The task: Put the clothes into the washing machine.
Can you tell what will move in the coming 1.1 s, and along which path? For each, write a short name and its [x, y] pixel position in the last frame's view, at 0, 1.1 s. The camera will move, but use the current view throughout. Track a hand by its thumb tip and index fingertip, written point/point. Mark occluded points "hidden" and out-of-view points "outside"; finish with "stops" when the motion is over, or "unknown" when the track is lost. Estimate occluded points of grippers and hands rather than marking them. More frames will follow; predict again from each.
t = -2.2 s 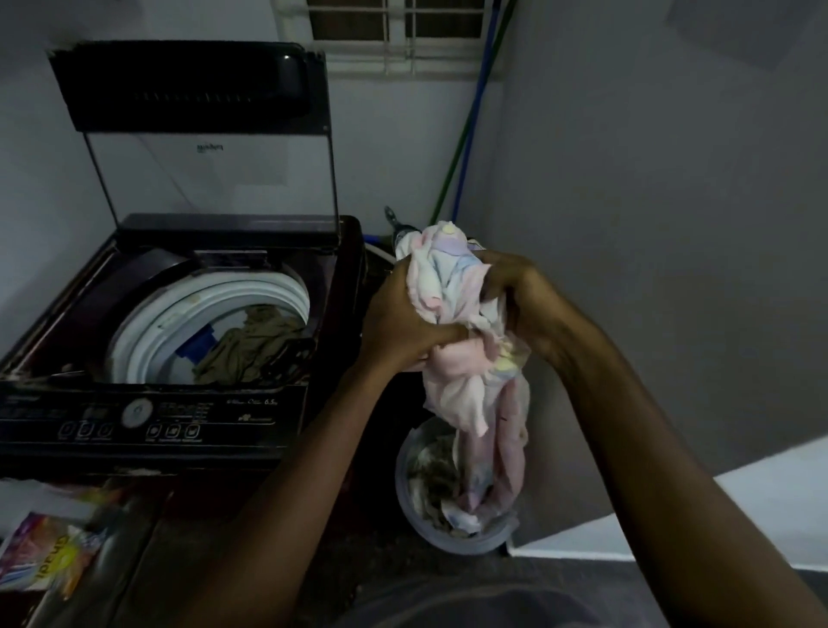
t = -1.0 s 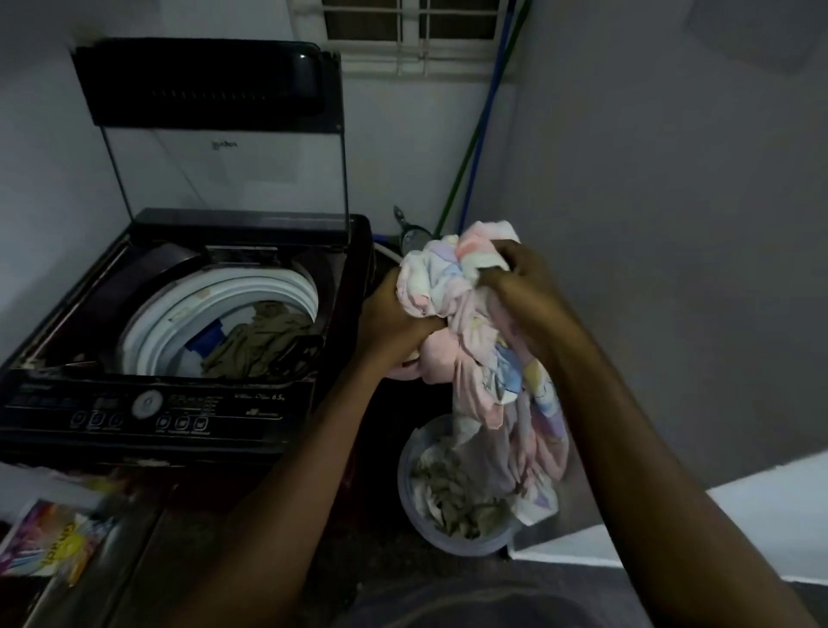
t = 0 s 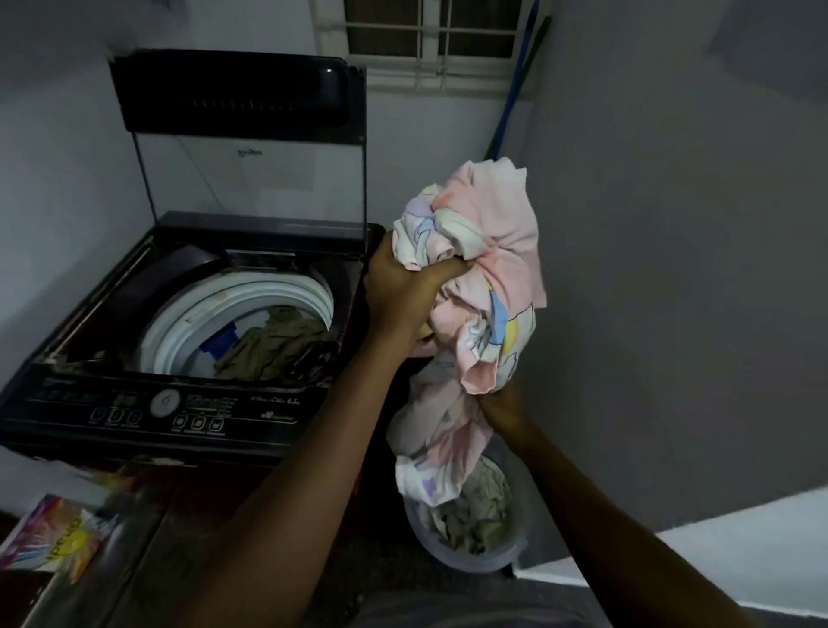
pink patterned cloth: [468, 298] [312, 284]
left hand: [465, 264]/[432, 238] [286, 258]/[257, 239]
right hand: [460, 386]/[477, 359] [303, 274]/[290, 240]

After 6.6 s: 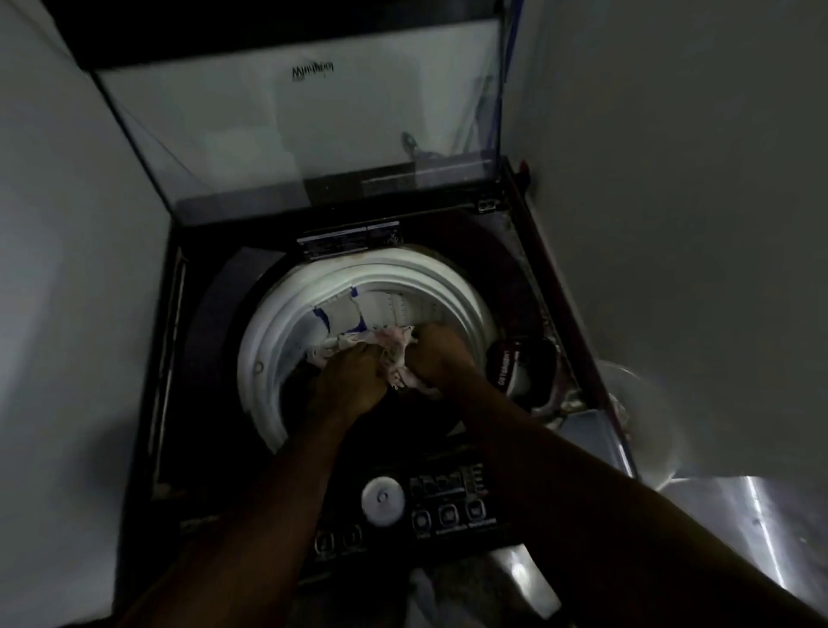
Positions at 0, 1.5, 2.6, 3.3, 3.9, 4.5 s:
pink patterned cloth: [386, 352] [402, 364] stops
cream leaf-print sheet: hidden [698, 433] [658, 419] outside outside outside
left hand: [387, 368]/[383, 349] [660, 437]/[656, 412] [652, 434]/[648, 423] [795, 370]/[788, 343] outside/[816, 180] outside/[800, 240]
right hand: [410, 342]/[416, 340] [721, 423]/[707, 409] [660, 454]/[651, 425] outside outside outside

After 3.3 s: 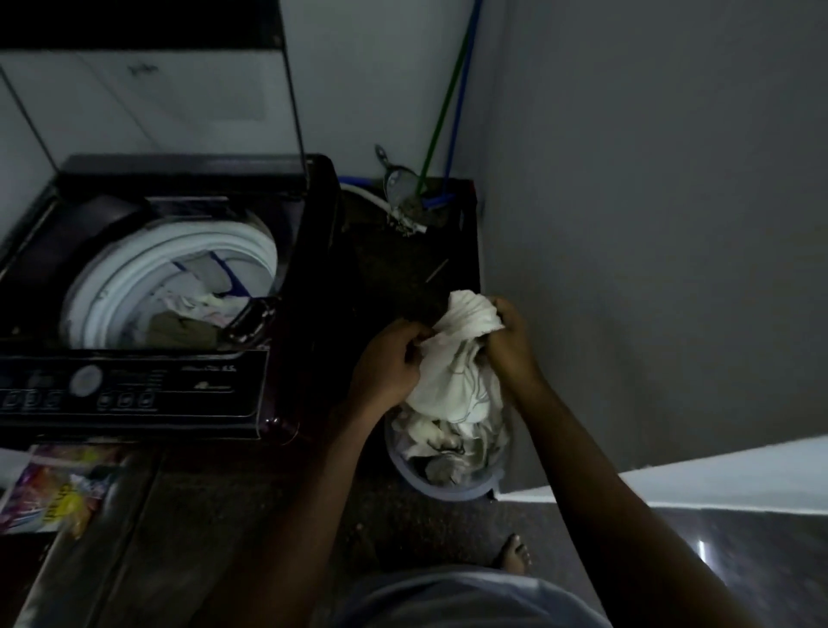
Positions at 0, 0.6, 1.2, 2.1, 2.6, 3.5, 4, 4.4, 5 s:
cream leaf-print sheet: [453, 386] [446, 320] [466, 309] [431, 311] [428, 319] [447, 300] [426, 282] [448, 223] [440, 293]
left hand: [422, 349]/[430, 329] [431, 217]/[411, 195] [434, 296]/[408, 241] [339, 220]/[321, 206] [447, 258]/[393, 200] [396, 259]/[368, 219] [408, 224]/[354, 195] [419, 180]/[388, 153] [397, 253]/[365, 217]
right hand: [478, 315]/[467, 310] [443, 328]/[491, 269] [502, 226]/[495, 197] [488, 297]/[502, 284] [444, 216]/[414, 191] [486, 197]/[479, 194] [444, 199]/[413, 170] [414, 338]/[449, 296] [452, 227]/[444, 185]

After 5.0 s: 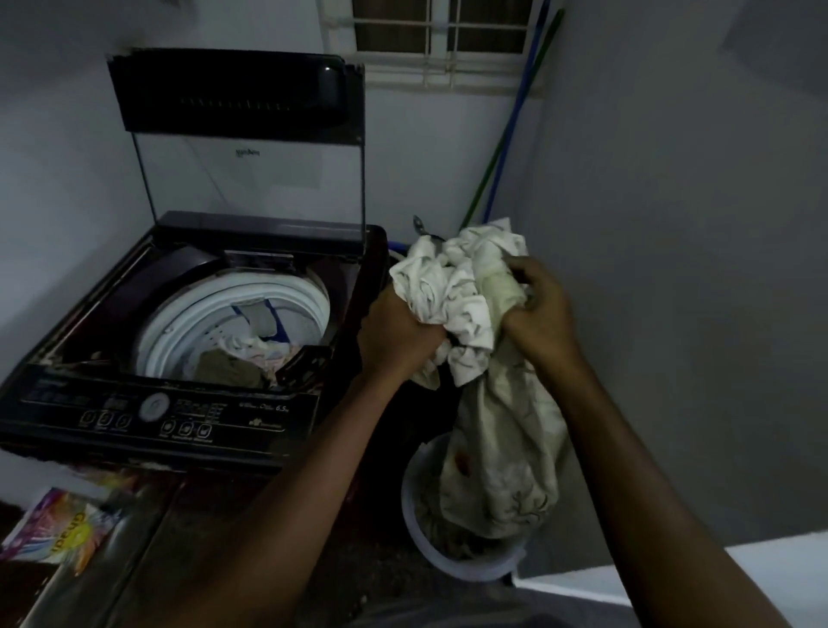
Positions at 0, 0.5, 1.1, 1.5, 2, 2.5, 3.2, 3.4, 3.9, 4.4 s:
cream leaf-print sheet: [489, 356] [464, 355] [465, 321] [480, 335] [466, 350] [453, 298] [485, 321] [481, 334] [462, 335] [428, 300]
left hand: [453, 317]/[425, 284] [465, 309]/[413, 269] [456, 276]/[418, 252] [400, 324]/[363, 300] [490, 349]/[433, 291] [444, 265]/[397, 231] [399, 309]/[356, 284] [459, 332]/[421, 295] [476, 328]/[424, 285] [388, 281]/[361, 257]
right hand: [503, 299]/[498, 264] [511, 275]/[464, 276] [444, 376]/[469, 351] [572, 303]/[571, 296] [461, 320]/[459, 291] [495, 420]/[542, 330] [615, 306]/[598, 301] [488, 309]/[489, 319] [514, 304]/[468, 303] [467, 399]/[518, 322]

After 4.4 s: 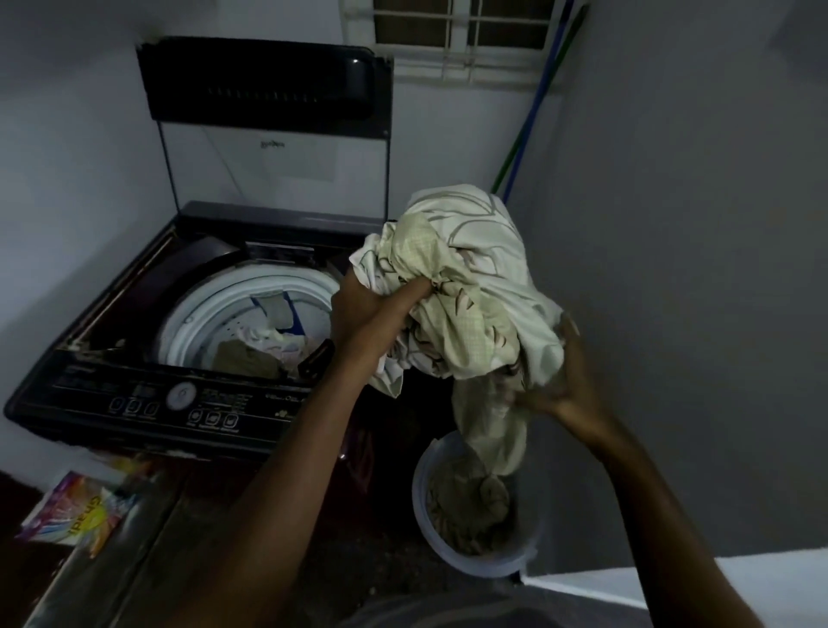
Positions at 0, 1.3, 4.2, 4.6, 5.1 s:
cream leaf-print sheet: [463, 298] [294, 272] [288, 321] [285, 327] [285, 327]
left hand: [428, 278]/[398, 253] [240, 261]/[220, 242] [272, 341]/[282, 311] [285, 357]/[286, 319] [402, 388]/[401, 349]
right hand: [498, 397]/[549, 322] [283, 285]/[272, 268] [277, 332]/[293, 332] [316, 344]/[328, 325] [438, 398]/[451, 379]

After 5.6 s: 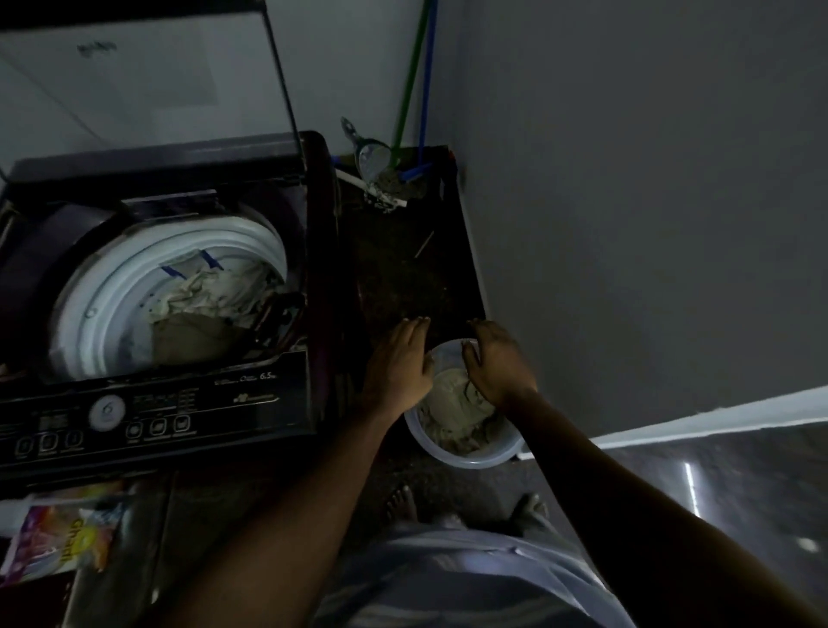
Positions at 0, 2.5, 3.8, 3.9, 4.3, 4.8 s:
khaki garment: [458, 409] [494, 380] [536, 261] [531, 230] [506, 267] [548, 230]
left hand: [429, 352]/[424, 313] [493, 359]/[481, 346] [501, 202]/[482, 184] [516, 173]/[490, 170] [450, 213]/[341, 188] [541, 245]/[462, 157]
right hand: [467, 343]/[473, 323] [510, 353]/[505, 346] [552, 230]/[576, 180] [516, 292]/[560, 221] [543, 243]/[531, 229] [537, 166]/[533, 161]

